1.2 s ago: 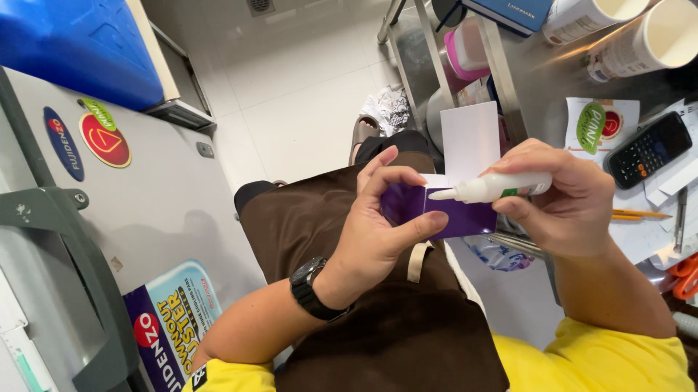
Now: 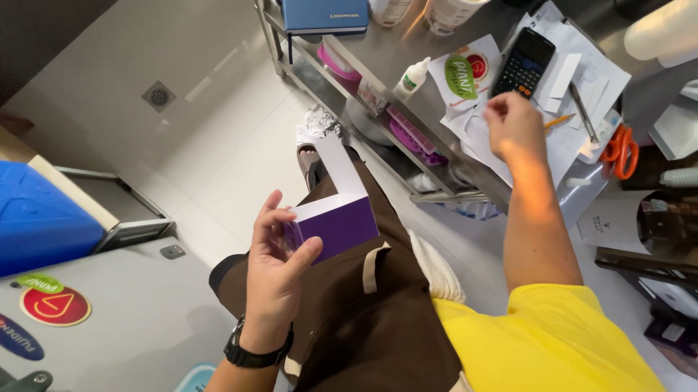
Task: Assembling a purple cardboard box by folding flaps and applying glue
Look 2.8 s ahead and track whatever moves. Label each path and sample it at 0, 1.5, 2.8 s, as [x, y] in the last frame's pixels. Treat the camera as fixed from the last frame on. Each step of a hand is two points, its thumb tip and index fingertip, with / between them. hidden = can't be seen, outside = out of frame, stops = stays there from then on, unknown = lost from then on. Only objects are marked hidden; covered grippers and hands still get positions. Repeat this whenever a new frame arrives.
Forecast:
purple cardboard box: [333, 216] [312, 232] [296, 228]
left hand: [316, 243]/[293, 223] [330, 274]/[294, 252] [323, 271]/[288, 259]
right hand: [486, 111]/[489, 107] [324, 257]/[334, 242] [310, 270]/[321, 265]

